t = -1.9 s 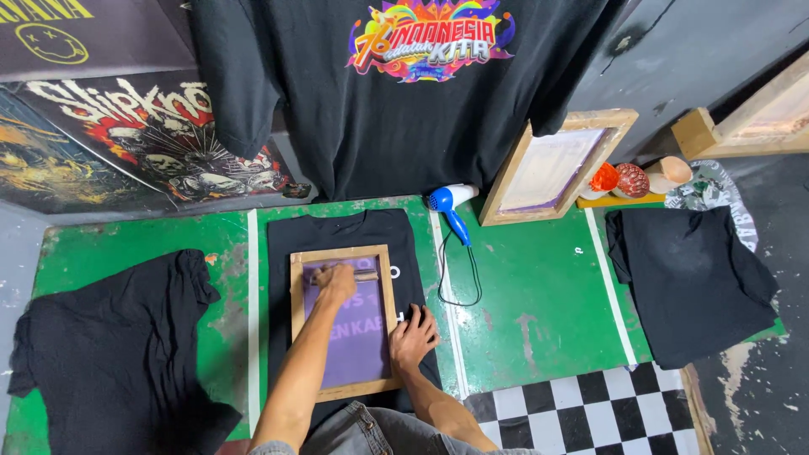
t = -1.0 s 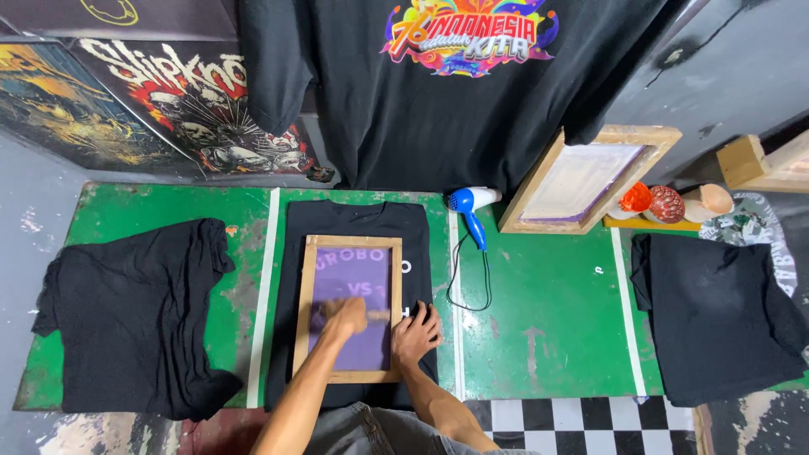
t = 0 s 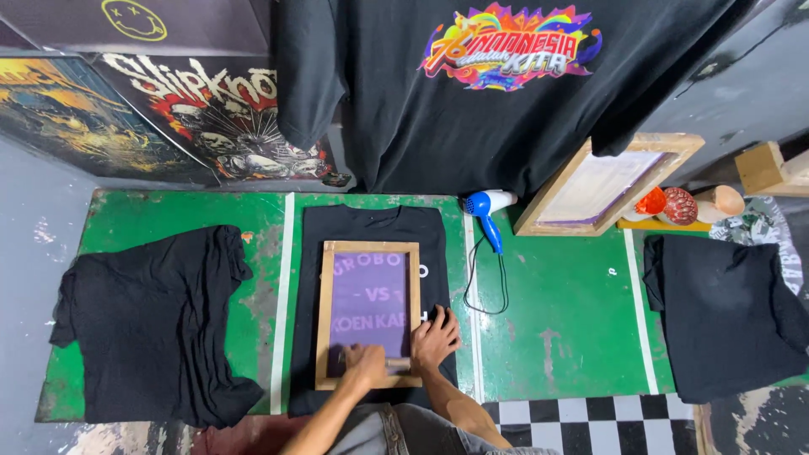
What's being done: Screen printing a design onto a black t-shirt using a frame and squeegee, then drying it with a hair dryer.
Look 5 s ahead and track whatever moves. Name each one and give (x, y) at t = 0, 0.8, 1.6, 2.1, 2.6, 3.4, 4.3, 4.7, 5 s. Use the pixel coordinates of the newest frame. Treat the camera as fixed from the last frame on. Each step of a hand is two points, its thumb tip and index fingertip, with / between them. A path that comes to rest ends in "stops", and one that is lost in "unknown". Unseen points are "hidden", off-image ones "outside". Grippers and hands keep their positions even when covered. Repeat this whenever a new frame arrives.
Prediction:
wooden screen printing frame with purple mesh: (369, 312) (369, 312) (369, 312) (369, 312) (369, 311) (369, 313) (383, 307) (379, 311) (385, 307)
squeegee with taped handle and yellow blade: (375, 361) (367, 276) (365, 277) (365, 277) (364, 276) (364, 276) (376, 270) stops
left hand: (388, 375)/(378, 367) (368, 294)/(371, 263) (351, 363)/(348, 335) (351, 390)/(345, 361) (344, 379)/(342, 365) (361, 374)/(339, 359) (371, 381)/(352, 357) (362, 375)/(362, 370) (346, 332)/(344, 327)
right hand: (427, 325)/(437, 307) (432, 322)/(439, 303) (427, 319)/(438, 304) (427, 382)/(424, 349) (407, 391)/(407, 366) (399, 382)/(404, 367) (426, 361)/(427, 347) (423, 315)/(434, 311) (418, 319)/(443, 299)

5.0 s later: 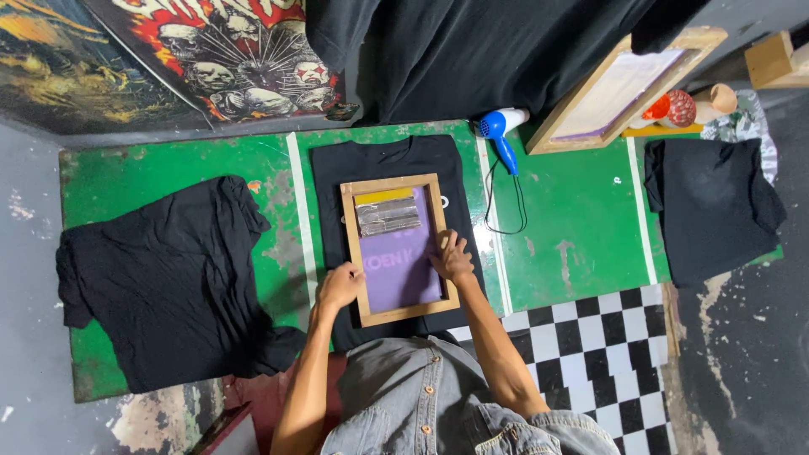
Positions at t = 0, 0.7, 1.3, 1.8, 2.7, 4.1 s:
wooden screen printing frame with purple mesh: (399, 249) (400, 246) (504, 246) (579, 239) (572, 236) (573, 223)
squeegee with taped handle and yellow blade: (387, 211) (385, 207) (475, 207) (558, 202) (549, 199) (559, 186)
left hand: (363, 277)/(358, 273) (364, 259)/(350, 261) (466, 264)/(447, 269) (542, 252)/(523, 252) (542, 249)/(519, 248) (450, 279)/(448, 277)
right hand: (430, 257)/(452, 234) (440, 265)/(452, 253) (544, 255)/(546, 244) (622, 257)/(625, 250) (604, 254)/(611, 245) (476, 150)/(487, 139)

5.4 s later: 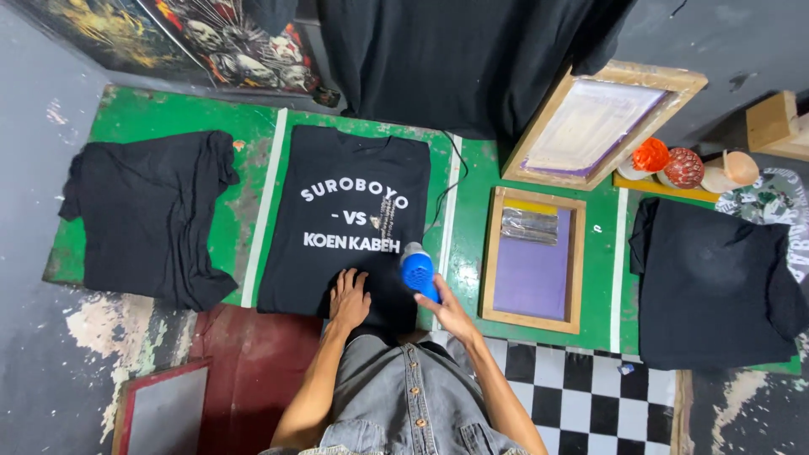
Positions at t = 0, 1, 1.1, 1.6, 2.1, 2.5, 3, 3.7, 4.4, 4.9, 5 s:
blue and white hair dryer: (417, 270) (337, 234) (370, 238) (274, 249) (378, 228) (311, 230) (305, 228) (348, 230) (396, 246) (290, 241) (267, 240)
left hand: (369, 292)/(366, 275) (311, 273)/(313, 247) (300, 263)/(303, 235) (316, 277)/(323, 253) (292, 244)/(297, 220) (328, 262)/(333, 238) (323, 262)/(332, 239) (344, 269)/(349, 253) (318, 234)/(325, 212) (337, 248)/(364, 237) (361, 285)/(381, 268)
right hand: (409, 295)/(419, 286) (331, 256)/(332, 263) (364, 256)/(362, 264) (284, 275)/(289, 273) (375, 253)/(378, 256) (324, 261)/(327, 251) (311, 257)/(320, 251) (347, 259)/(352, 254) (387, 265)/(383, 272) (310, 268)/(316, 263) (301, 267)/(307, 261)

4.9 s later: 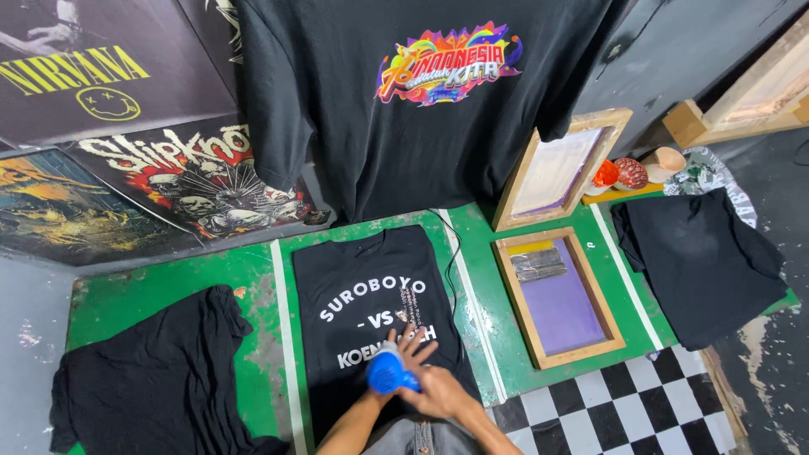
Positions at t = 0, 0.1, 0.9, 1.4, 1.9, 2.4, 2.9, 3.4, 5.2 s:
blue and white hair dryer: (387, 373) (370, 382) (462, 324) (410, 342) (448, 312) (354, 355) (430, 300) (357, 329) (426, 316)
left hand: (403, 353)/(420, 331) (436, 379)/(445, 354) (419, 350)/(420, 327) (407, 358)/(407, 337) (355, 336)/(349, 311) (378, 360)/(385, 330) (344, 315)/(341, 291) (392, 343)/(391, 310) (395, 324)/(398, 301)
right hand: (409, 389)/(408, 380) (403, 392)/(402, 383) (459, 347)/(459, 346) (426, 361)/(427, 356) (449, 335)/(449, 332) (372, 371)/(374, 366) (430, 322)/(432, 318) (367, 352)/(365, 342) (425, 339)/(424, 335)

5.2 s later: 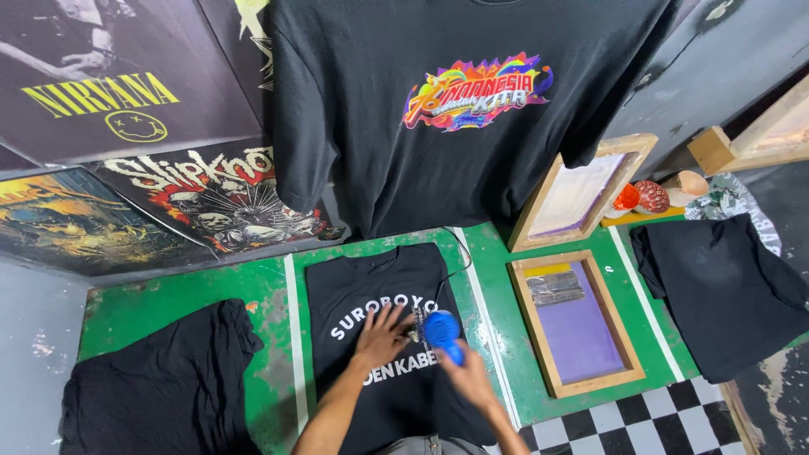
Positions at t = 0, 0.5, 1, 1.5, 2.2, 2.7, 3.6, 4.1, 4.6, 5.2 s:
blue and white hair dryer: (441, 331) (495, 330) (371, 375) (496, 316) (398, 335) (454, 321) (388, 358) (516, 325) (398, 390) (508, 331)
left hand: (407, 338)/(410, 313) (404, 325)/(399, 300) (447, 389)/(453, 357) (412, 346)/(415, 322) (411, 327)/(420, 304) (409, 325)/(410, 300) (439, 348)/(445, 323) (389, 341)/(385, 318) (439, 372)/(443, 347) (405, 346)/(398, 322)
right hand: (440, 355)/(439, 351) (487, 352)/(486, 350) (403, 375)/(397, 364) (493, 338)/(493, 341) (404, 359)/(404, 353) (452, 344)/(451, 342) (406, 381)/(409, 372) (502, 339)/(504, 350) (412, 410)/(421, 402) (494, 347)/(496, 357)

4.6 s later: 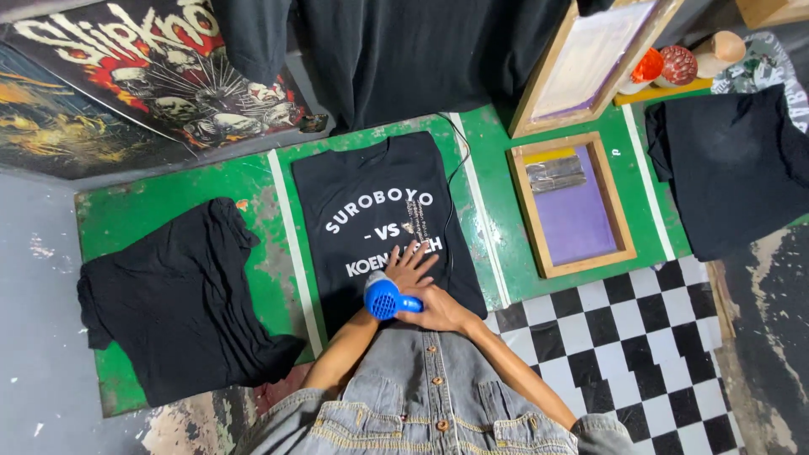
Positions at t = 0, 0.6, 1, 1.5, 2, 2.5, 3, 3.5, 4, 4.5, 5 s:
blue and white hair dryer: (384, 298) (502, 241) (370, 290) (467, 240) (472, 229) (379, 287) (493, 226) (358, 275) (488, 217) (357, 264) (466, 211)
left hand: (432, 281)/(436, 258) (398, 256)/(391, 234) (449, 290)/(459, 266) (403, 282)/(401, 260) (394, 278)/(383, 257) (398, 287)/(399, 262) (365, 262)/(353, 238) (390, 269)/(381, 242) (352, 242)/(337, 221) (422, 256)/(419, 231) (370, 236)/(363, 212)
right hand: (398, 316)/(407, 309) (486, 257)/(488, 266) (390, 307)/(395, 298) (459, 259)/(468, 266) (465, 247)/(472, 254) (394, 303)/(401, 296) (475, 241)/(478, 249) (373, 294)/(378, 285) (471, 233)/(473, 243) (370, 281)/(377, 276) (451, 226)/(454, 235)

